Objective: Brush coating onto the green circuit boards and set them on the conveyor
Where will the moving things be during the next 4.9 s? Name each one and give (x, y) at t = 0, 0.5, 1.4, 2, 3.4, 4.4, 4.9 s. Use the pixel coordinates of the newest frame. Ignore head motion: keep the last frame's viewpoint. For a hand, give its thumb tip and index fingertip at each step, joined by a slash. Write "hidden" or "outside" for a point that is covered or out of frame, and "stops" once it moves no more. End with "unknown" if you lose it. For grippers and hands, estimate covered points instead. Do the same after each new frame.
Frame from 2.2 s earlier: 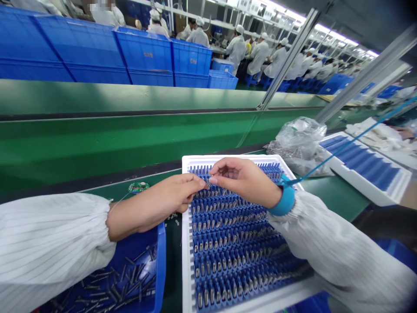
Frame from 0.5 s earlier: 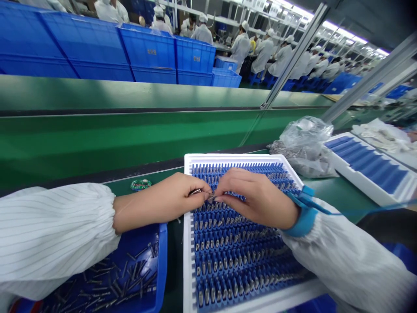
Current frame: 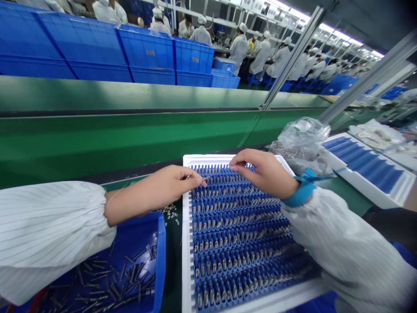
bunch of small metal pins: (201, 181) (203, 181) (202, 182) (188, 189) (195, 184) stops
left hand: (207, 182)/(203, 191) (208, 182)/(204, 194) (208, 183)/(206, 193) (202, 180)/(204, 187) (200, 181)/(207, 183) (195, 180)/(202, 184) (197, 179)/(203, 185)
right hand: (231, 166)/(230, 170) (219, 167)/(224, 166) (220, 166)/(220, 165) (220, 164)/(218, 164) (217, 169)/(214, 170) (222, 165)/(222, 163) (199, 185)/(199, 185)

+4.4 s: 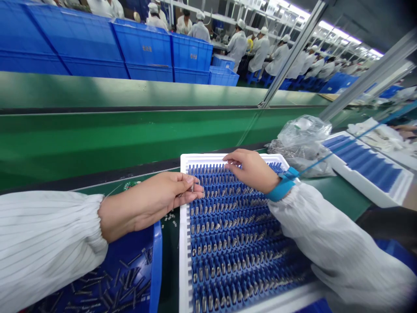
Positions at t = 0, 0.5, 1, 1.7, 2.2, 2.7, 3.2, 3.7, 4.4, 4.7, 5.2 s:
bunch of small metal pins: (192, 187) (192, 186) (194, 181) (197, 186) (199, 188) (200, 192) (199, 199) (202, 207) (202, 216) (203, 211) (206, 204)
small metal pin: hidden (198, 184) (236, 160) (229, 169) hidden hidden hidden hidden hidden hidden hidden
small metal pin: hidden hidden hidden hidden hidden hidden hidden hidden (206, 218) (207, 213) (230, 172)
left hand: (194, 182)/(201, 186) (196, 181)/(202, 188) (194, 179)/(198, 180) (194, 185)/(198, 182) (199, 186)/(204, 185) (205, 190)/(212, 190) (209, 200)/(216, 202) (211, 211)/(213, 211) (205, 221)/(213, 227) (209, 220)/(216, 222) (208, 204)/(214, 199)
right hand: (221, 165)/(221, 163) (198, 187)/(198, 187) (233, 159)/(236, 159) (223, 167)/(228, 166) (222, 167)/(218, 165) (205, 187)/(201, 191) (204, 199)/(201, 201) (204, 206)/(204, 208) (211, 219)/(209, 223) (212, 214)/(212, 216) (234, 172)/(229, 174)

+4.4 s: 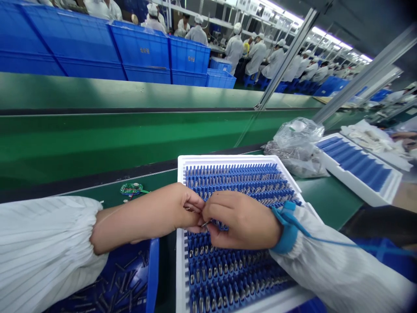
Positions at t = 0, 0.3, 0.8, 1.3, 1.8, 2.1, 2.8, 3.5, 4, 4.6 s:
bunch of small metal pins: (201, 221) (203, 216) (205, 208) (206, 204) (206, 204) (206, 201) (206, 203) (204, 202) (205, 200) hidden
small metal pin: (206, 223) (207, 218) (230, 176) (233, 167) (230, 167) hidden hidden hidden hidden hidden
left hand: (205, 226)/(213, 232) (208, 225)/(216, 227) (207, 209)/(214, 203) (201, 204)/(211, 199) (200, 205)/(210, 200) (202, 201)/(211, 197) (203, 205)/(209, 200) (202, 205)/(209, 199) (203, 200)/(209, 197) (194, 199)/(203, 191)
right hand: (210, 224)/(208, 228) (212, 219)/(212, 221) (234, 176)/(229, 178) (225, 166)/(230, 164) (223, 168)/(227, 164) (233, 170)/(230, 168) (226, 168)/(231, 165) (225, 169)/(230, 166) (226, 173)/(230, 171) (233, 163)/(232, 165)

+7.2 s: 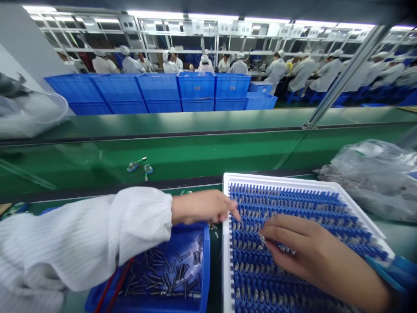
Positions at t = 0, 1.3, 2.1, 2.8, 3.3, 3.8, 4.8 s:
bunch of small metal pins: (263, 237) (282, 250) (292, 250) outside hidden hidden (335, 280)
green circuit board with display: (148, 170) (185, 172) (168, 206) (168, 206) (168, 206) (168, 206) hidden
green circuit board with display: (134, 165) (134, 165) (205, 170) (199, 195) stops
left hand: (238, 201)/(236, 221) (176, 172)/(170, 177) (198, 173)/(194, 176) outside/(326, 301) unknown
right hand: (273, 235)/(262, 244) (292, 251)/(280, 258) (300, 253)/(290, 260) outside unknown

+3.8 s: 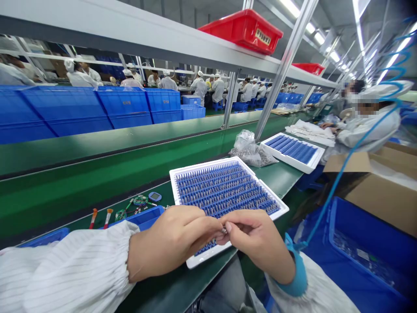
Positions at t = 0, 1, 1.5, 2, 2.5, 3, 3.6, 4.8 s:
bunch of small metal pins: (224, 230) (205, 184) (195, 167) (194, 170) (194, 173) (189, 177) (192, 174) (195, 178)
left hand: (219, 234)/(221, 232) (202, 186)/(201, 192) (198, 165)/(189, 175) (198, 170)/(192, 177) (194, 172)/(197, 174) (191, 173)/(195, 172) (192, 175)/(192, 174) (198, 177)/(199, 177)
right hand: (225, 227)/(212, 235) (199, 177)/(198, 185) (207, 162)/(210, 162) (206, 168)/(208, 166) (204, 163)/(205, 163) (204, 162)/(202, 163) (208, 168)/(210, 166) (197, 176)/(196, 175)

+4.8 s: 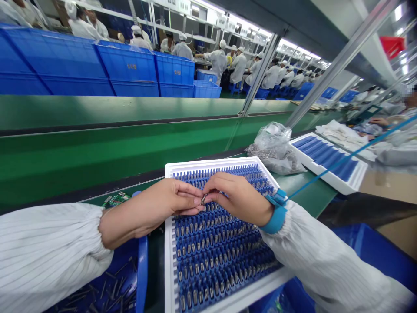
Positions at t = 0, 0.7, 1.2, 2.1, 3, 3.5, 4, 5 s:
bunch of small metal pins: (201, 202) (196, 213) (198, 206) (194, 201) (193, 202) (196, 210) (194, 216) (195, 216)
left hand: (206, 201)/(208, 201) (194, 217)/(205, 215) (198, 214)/(210, 203) (200, 205)/(202, 201) (198, 202)/(198, 199) (198, 215)/(204, 209) (189, 224)/(198, 217) (195, 223)/(200, 216)
right hand: (204, 194)/(204, 197) (198, 212)/(197, 212) (208, 206)/(199, 209) (221, 167)/(225, 165) (219, 166)/(223, 165) (198, 210)/(194, 207) (198, 221)/(189, 212) (212, 209)/(194, 215)

